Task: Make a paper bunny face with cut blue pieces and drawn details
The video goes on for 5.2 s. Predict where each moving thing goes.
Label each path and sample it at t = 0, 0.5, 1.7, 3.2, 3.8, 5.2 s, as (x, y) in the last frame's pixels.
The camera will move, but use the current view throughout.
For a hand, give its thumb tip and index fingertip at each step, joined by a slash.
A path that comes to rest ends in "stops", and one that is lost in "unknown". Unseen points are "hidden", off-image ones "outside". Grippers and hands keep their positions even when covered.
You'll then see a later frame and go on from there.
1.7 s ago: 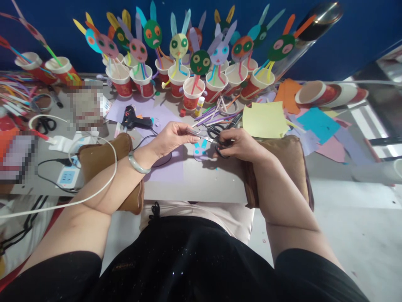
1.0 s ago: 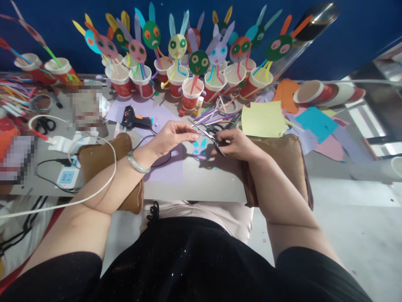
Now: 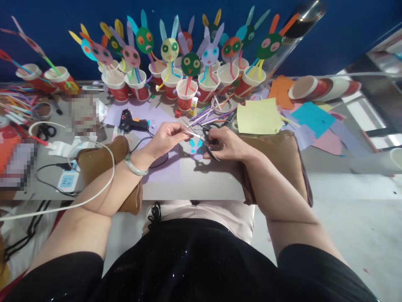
black-handled scissors: (204, 140) (204, 140) (212, 133) (202, 136) (201, 146) (197, 151)
tiny purple paper piece: (190, 135) (193, 137) (194, 136) (195, 143) hidden hidden
left hand: (192, 136)/(192, 137) (194, 139)/(193, 138) (199, 136)/(194, 140) (196, 143)/(194, 148) (182, 150)/(181, 153) (181, 173)/(196, 166)
right hand: (201, 156)/(217, 145) (201, 155)/(218, 146) (203, 145)/(219, 143) (194, 146)/(205, 147) (202, 152)/(213, 153) (203, 151)/(214, 152)

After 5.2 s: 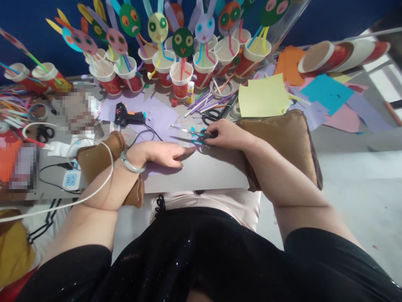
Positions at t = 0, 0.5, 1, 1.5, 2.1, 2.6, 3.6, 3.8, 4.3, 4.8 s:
black-handled scissors: (197, 141) (205, 118) (205, 114) stops
left hand: (181, 165)/(197, 157) (183, 170)/(198, 161) (186, 142)/(189, 143) (187, 143)/(190, 143) (191, 145)/(190, 145) (189, 140)/(189, 141) (187, 152)/(194, 154) (185, 150)/(192, 153) (184, 143)/(187, 147) unknown
right hand: (203, 140)/(215, 140) (209, 124)/(221, 126) (211, 122)/(218, 125) (209, 120)/(218, 124) (206, 122)/(217, 125) (210, 119)/(218, 123) stops

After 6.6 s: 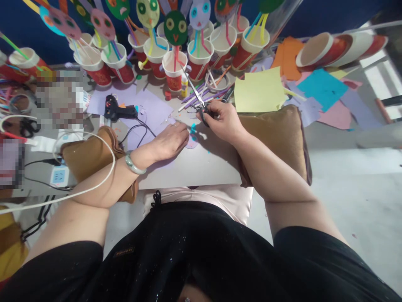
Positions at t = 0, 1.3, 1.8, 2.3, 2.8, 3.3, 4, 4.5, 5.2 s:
black-handled scissors: (201, 102) (201, 111) (192, 118) (192, 117) (199, 113) (200, 110) (201, 109) (200, 108) (228, 90)
tiny purple paper piece: hidden hidden hidden (186, 128) (189, 123) (185, 122) (191, 121) (189, 121) (184, 116)
left hand: (188, 139)/(185, 143) (184, 129)/(181, 133) (185, 131)/(182, 133) (185, 128)/(184, 131) (189, 124)/(187, 126) (184, 123)/(182, 125) (195, 124)/(190, 124) (193, 120)/(186, 123) (187, 116)/(182, 119)
right hand: (193, 113)/(208, 120) (191, 117)/(206, 124) (188, 127)/(199, 130) (188, 127)/(198, 130) (188, 120)/(197, 124) (188, 119)/(195, 123) (190, 118)/(199, 123) (191, 113)/(201, 123) (211, 92)/(216, 103)

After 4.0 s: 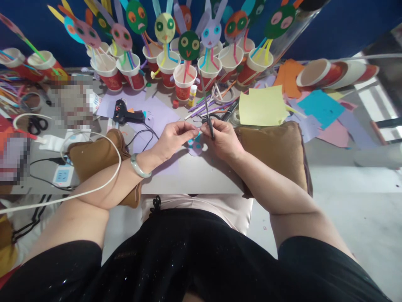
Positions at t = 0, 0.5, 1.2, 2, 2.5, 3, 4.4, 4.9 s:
black-handled scissors: (209, 120) (208, 119) (236, 104) (208, 128) (204, 131) (203, 132) (204, 132) (209, 121)
tiny purple paper piece: (199, 130) (196, 130) (192, 125) (191, 127) (189, 129) (189, 130) (191, 129) (191, 126)
left hand: (203, 133)/(196, 133) (200, 129)/(193, 132) (194, 125)/(189, 127) (193, 128)/(191, 128) (195, 128)/(191, 127) (193, 128)/(191, 127) (195, 126)/(190, 127) (195, 125)/(190, 128)
right hand: (197, 127)/(205, 133) (199, 123)/(208, 133) (220, 105)/(222, 115) (204, 142)/(222, 134) (205, 142)/(219, 135) (206, 141)/(219, 136) (204, 141)/(220, 136) (202, 134)/(222, 132)

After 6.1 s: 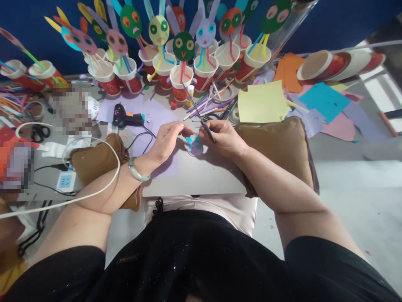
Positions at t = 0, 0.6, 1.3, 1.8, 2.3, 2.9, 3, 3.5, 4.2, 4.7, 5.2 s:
black-handled scissors: (202, 122) (202, 122) (207, 118) (203, 120) (208, 117) (202, 123) (201, 122) (202, 121) (209, 124) (217, 129) (215, 132)
tiny purple paper piece: (199, 133) (198, 133) (192, 132) (193, 133) (191, 132) (193, 134) (192, 134) (194, 134) (188, 128) stops
left hand: (184, 122)/(190, 136) (190, 129)/(186, 133) (197, 133)/(192, 137) (199, 133)/(192, 139) (195, 130)/(191, 134) (195, 134)/(193, 138) (192, 132)/(193, 136) (201, 135)/(194, 139) (191, 127)/(186, 130) stops
right hand: (197, 131)/(205, 136) (195, 133)/(205, 136) (197, 128)/(208, 132) (195, 130)/(206, 135) (198, 125)/(208, 131) (193, 131)/(203, 135) (193, 131)/(204, 135) (193, 132)/(205, 136) (202, 137)/(215, 135) (216, 144)/(230, 136) (217, 146)/(230, 139)

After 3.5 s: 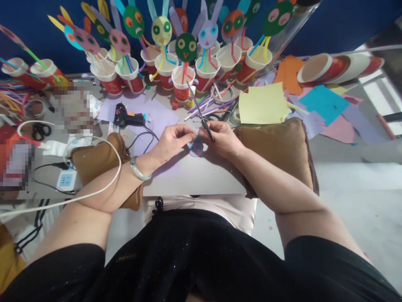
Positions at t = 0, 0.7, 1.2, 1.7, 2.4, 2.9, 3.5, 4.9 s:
black-handled scissors: (203, 122) (211, 124) (218, 130) (216, 133) (216, 127) (215, 127) (216, 127) (216, 136)
tiny purple paper piece: (195, 134) (190, 128) (188, 128) (189, 129) (187, 121) (187, 122) (189, 124) (191, 135)
left hand: (203, 135)/(195, 139) (193, 127)/(188, 130) (189, 127)/(187, 129) (191, 129)/(190, 128) (187, 121)/(185, 121) (185, 121)/(186, 124) (188, 123)/(186, 125) (195, 137)/(190, 133)
right hand: (195, 132)/(206, 136) (204, 137)/(216, 135) (218, 145)/(232, 136) (219, 146)/(232, 139) (216, 142)/(231, 135) (214, 140)/(230, 135) (215, 140)/(229, 136) (217, 149)/(228, 140)

